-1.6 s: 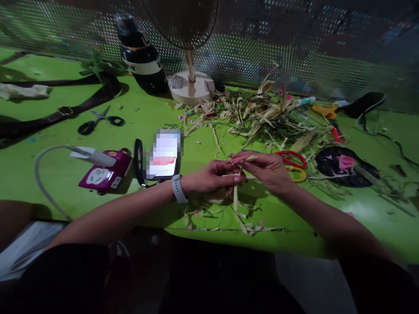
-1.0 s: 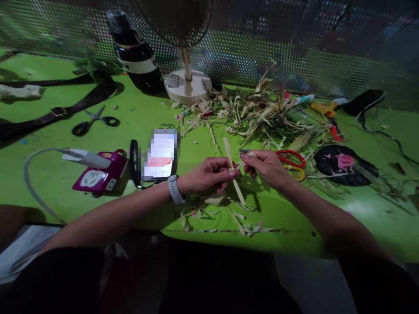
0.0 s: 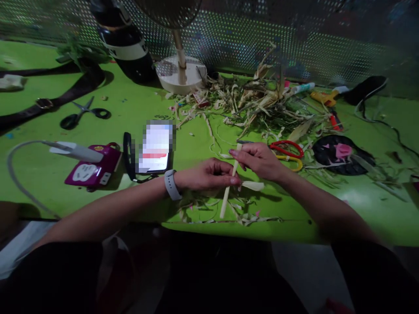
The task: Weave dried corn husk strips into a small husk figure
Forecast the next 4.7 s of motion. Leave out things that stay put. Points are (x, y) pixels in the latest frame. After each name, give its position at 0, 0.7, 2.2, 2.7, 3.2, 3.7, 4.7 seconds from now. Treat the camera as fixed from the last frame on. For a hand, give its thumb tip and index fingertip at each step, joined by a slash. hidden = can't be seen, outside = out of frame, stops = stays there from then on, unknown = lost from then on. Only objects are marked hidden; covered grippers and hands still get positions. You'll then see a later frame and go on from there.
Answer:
knotted corn husk strip figure: (232, 177) (219, 145) (225, 144) (224, 149) (225, 151) stops
left hand: (242, 187)/(240, 192) (222, 141)/(222, 144) (222, 145)/(225, 132) (226, 155)/(230, 147) (224, 156)/(234, 149) (226, 156)/(229, 151) (229, 156)/(233, 153)
right hand: (224, 155)/(240, 170) (229, 165)/(242, 160) (236, 151)/(236, 155) (230, 158)/(233, 158) (225, 156)/(230, 159) (230, 149)/(233, 159) (229, 159)/(230, 161)

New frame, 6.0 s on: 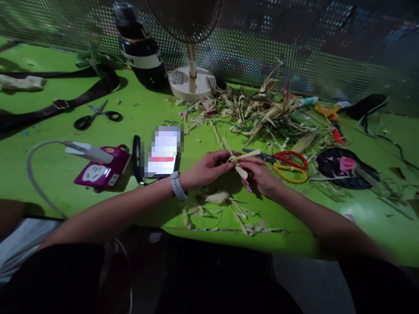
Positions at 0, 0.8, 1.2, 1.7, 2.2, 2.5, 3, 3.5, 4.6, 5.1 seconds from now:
knotted corn husk strip figure: (234, 160) (231, 161) (232, 155) (228, 151) (228, 150) (226, 151) (227, 153) (228, 152) (231, 154) (233, 156)
left hand: (239, 166)/(243, 159) (234, 167)/(239, 164) (231, 159)/(239, 151) (231, 154)/(224, 147) (231, 151)/(226, 148) (231, 150)/(225, 150) (233, 155)/(230, 152) (232, 156)/(232, 148) (231, 160)/(236, 156) (231, 161)/(241, 155)
right hand: (236, 163)/(237, 168) (238, 172)/(231, 172) (240, 161)/(238, 161) (241, 160)/(241, 154) (245, 163)/(240, 149) (234, 166)/(237, 160) (234, 169)/(233, 170) (233, 175)/(233, 176) (240, 164)/(242, 164) (246, 154)/(252, 164)

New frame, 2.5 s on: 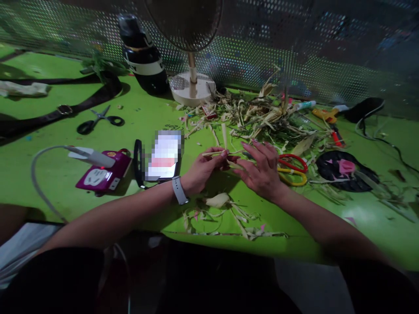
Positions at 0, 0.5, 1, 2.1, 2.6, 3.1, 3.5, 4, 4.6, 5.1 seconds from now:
knotted corn husk strip figure: (227, 154) (227, 157) (228, 156) (231, 158) (233, 159) (234, 156) (232, 146) (231, 154) (234, 159) (235, 161)
left hand: (231, 154)/(226, 154) (233, 158)/(230, 155) (233, 159)/(232, 151) (232, 164)/(236, 160) (231, 164)/(241, 159) (232, 156)/(233, 151) (242, 173)/(240, 190) (233, 158)/(230, 147) (234, 163)/(235, 155) (236, 167)/(235, 157)
right hand: (234, 169)/(237, 163) (235, 173)/(234, 173) (233, 179)/(233, 180) (240, 167)/(242, 168) (246, 157)/(252, 168) (251, 154)/(251, 162) (250, 153)/(245, 155) (232, 171)/(231, 180) (240, 164)/(241, 165) (239, 163)/(240, 163)

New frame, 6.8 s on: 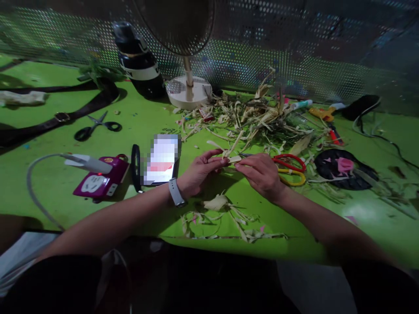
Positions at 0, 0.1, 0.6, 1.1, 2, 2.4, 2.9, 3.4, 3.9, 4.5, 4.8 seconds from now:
knotted corn husk strip figure: (228, 157) (228, 157) (227, 159) (227, 164) (231, 167) (231, 160) (230, 166) (231, 167) (229, 164) (229, 165) (230, 167)
left hand: (227, 162)/(222, 153) (228, 162)/(222, 154) (229, 165)/(225, 151) (233, 167)/(227, 161) (234, 173)/(235, 167) (231, 164)/(229, 158) (230, 172)/(232, 167) (234, 172)/(236, 170) (232, 167)/(232, 164) (234, 170)/(226, 164) (234, 171)/(227, 166)
right hand: (242, 169)/(235, 169) (242, 169)/(236, 169) (239, 170)/(235, 168) (238, 177)/(230, 178) (235, 166)/(238, 167) (234, 165)/(234, 160) (235, 173)/(231, 171) (233, 168)/(237, 169) (236, 175)/(232, 165) (230, 168)/(236, 168) (230, 171)/(238, 159)

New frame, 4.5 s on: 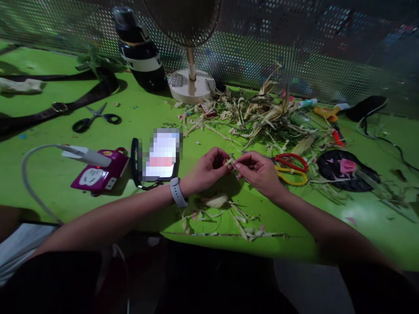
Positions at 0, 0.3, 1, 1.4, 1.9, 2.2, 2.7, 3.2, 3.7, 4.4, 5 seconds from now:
knotted corn husk strip figure: (231, 162) (232, 165) (233, 163) (232, 165) (233, 166) (234, 166) (235, 167) (234, 169) stops
left hand: (236, 168)/(228, 161) (236, 169)/(229, 164) (236, 169)/(232, 160) (238, 171)/(235, 161) (238, 172)/(236, 162) (239, 175)/(236, 163) (238, 177)/(237, 164) (238, 178)/(236, 160) (237, 166)/(238, 163) (238, 171)/(235, 170) (235, 170)/(231, 169)
right hand: (233, 166)/(238, 166) (232, 169)/(240, 157) (235, 167)/(241, 153) (236, 167)/(240, 161) (236, 167)/(244, 155) (238, 168)/(242, 157) (235, 170)/(244, 162) (234, 169)/(240, 164) (241, 167)/(248, 166) (240, 173)/(245, 167) (239, 170)/(240, 168)

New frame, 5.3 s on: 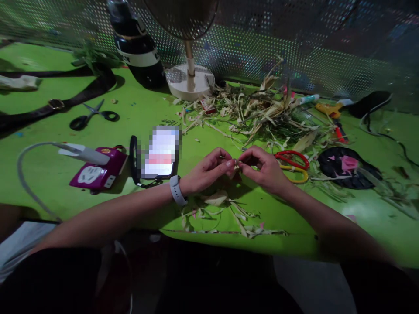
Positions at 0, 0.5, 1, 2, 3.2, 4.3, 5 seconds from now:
knotted corn husk strip figure: (236, 165) (232, 163) (234, 159) (231, 161) (237, 180) (229, 149) (232, 158)
left hand: (235, 164)/(231, 164) (234, 158)/(226, 161) (234, 161)/(232, 160) (239, 167)/(236, 166) (246, 193)/(236, 200) (230, 152)/(232, 146) (231, 165)/(236, 153)
right hand: (240, 167)/(241, 165) (239, 166)/(239, 164) (237, 166)/(241, 161) (237, 160)/(245, 169) (232, 168)/(247, 176) (227, 165)/(231, 173) (246, 154)/(251, 163)

